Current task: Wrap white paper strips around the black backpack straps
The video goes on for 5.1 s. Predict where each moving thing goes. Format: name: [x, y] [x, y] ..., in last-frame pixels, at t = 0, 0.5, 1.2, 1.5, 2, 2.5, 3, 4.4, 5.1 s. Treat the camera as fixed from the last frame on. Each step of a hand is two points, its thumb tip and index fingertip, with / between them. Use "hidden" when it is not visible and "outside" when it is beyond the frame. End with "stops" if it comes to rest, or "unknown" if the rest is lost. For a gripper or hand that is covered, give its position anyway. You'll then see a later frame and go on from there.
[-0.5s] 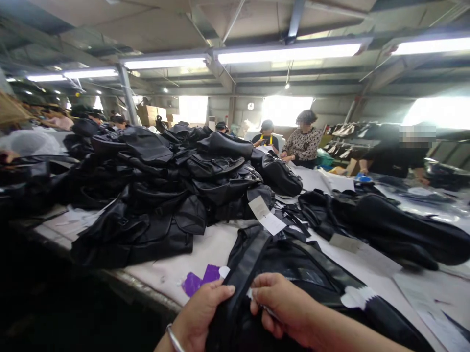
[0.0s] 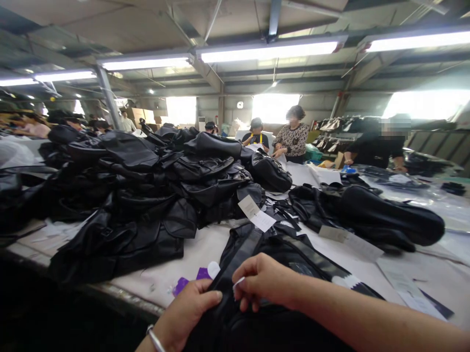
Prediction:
black backpack: [275, 293] [266, 284] [278, 276] [278, 275] [278, 280] [277, 280] [274, 285] [282, 279] [276, 283]
white serrated paper strip: [224, 277] [221, 284] [224, 284] [224, 285] [223, 289] [224, 290] [225, 289] [223, 294] [222, 300]
left hand: [226, 299]/[229, 297] [218, 295]/[225, 294] [225, 283]/[232, 290] [225, 285]/[232, 294] [222, 286]/[232, 294] [221, 293]/[229, 297] [221, 279]/[224, 298] [209, 292]/[218, 293] unknown
right hand: [244, 292]/[237, 288] [222, 279]/[221, 285] [227, 288]/[222, 279] [226, 289]/[219, 274] [218, 287]/[220, 277] [221, 284]/[224, 283] [219, 272]/[222, 275] [211, 283]/[210, 281] [210, 283]/[209, 284]

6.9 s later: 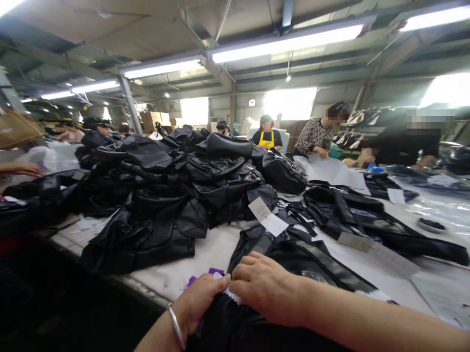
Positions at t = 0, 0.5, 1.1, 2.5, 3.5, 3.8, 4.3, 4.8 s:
black backpack: [286, 295] [287, 291] [286, 308] [283, 276] [302, 301] [295, 296] [284, 274] [268, 251]
white serrated paper strip: [228, 290] [226, 283] [234, 293] hidden [251, 301] [245, 300] [233, 269] [222, 242]
left hand: [232, 276]/[228, 292] [227, 270]/[224, 289] [232, 283]/[232, 301] [243, 245]/[241, 250] [233, 279]/[229, 289] unknown
right hand: [242, 304]/[238, 297] [240, 306]/[243, 301] [217, 279]/[216, 278] [342, 280]/[332, 269] [352, 281]/[347, 278] [362, 294]/[352, 295] [389, 304]/[378, 283] [328, 246]/[320, 245]

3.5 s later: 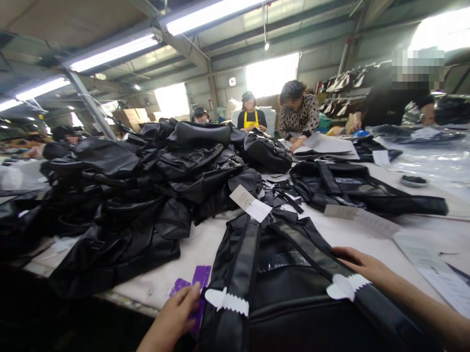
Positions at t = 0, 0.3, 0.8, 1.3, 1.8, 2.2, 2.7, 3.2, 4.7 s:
black backpack: [283, 288] [281, 279] [265, 263] [243, 245] [243, 241] [241, 243] [240, 238] stops
white serrated paper strip: [228, 301] [226, 298] [209, 271] [192, 244] [190, 230] [190, 230] [198, 214] [209, 220] [206, 212]
right hand: [334, 256]/[331, 252] [343, 267]/[336, 267] [367, 278]/[357, 255] [305, 228]/[300, 226] [315, 268]/[306, 245] [297, 260]/[292, 238] [288, 237]/[285, 236] [282, 230]/[285, 235] [286, 235]/[285, 239]

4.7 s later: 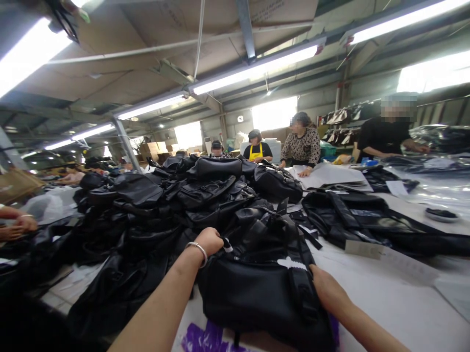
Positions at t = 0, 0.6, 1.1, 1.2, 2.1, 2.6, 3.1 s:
white serrated paper strip: [226, 245] [221, 257] stops
left hand: [219, 244]/[222, 244] [229, 287]/[221, 269] [237, 277]/[234, 259] [223, 256]/[224, 248] [253, 310]/[251, 273] [256, 309]/[250, 275] [207, 277]/[200, 261]
right hand: [307, 275]/[307, 280] [308, 277]/[307, 278] [307, 275]/[307, 277] [309, 278]/[308, 280] [286, 309]/[274, 273] [278, 308]/[270, 275] [320, 289]/[324, 267]

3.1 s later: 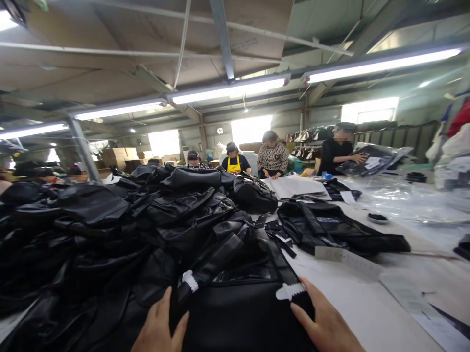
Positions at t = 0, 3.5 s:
black backpack: [241, 293] [283, 339]
left hand: [180, 309]/[172, 290] outside/[235, 349]
right hand: [298, 302]/[300, 277] outside/[313, 323]

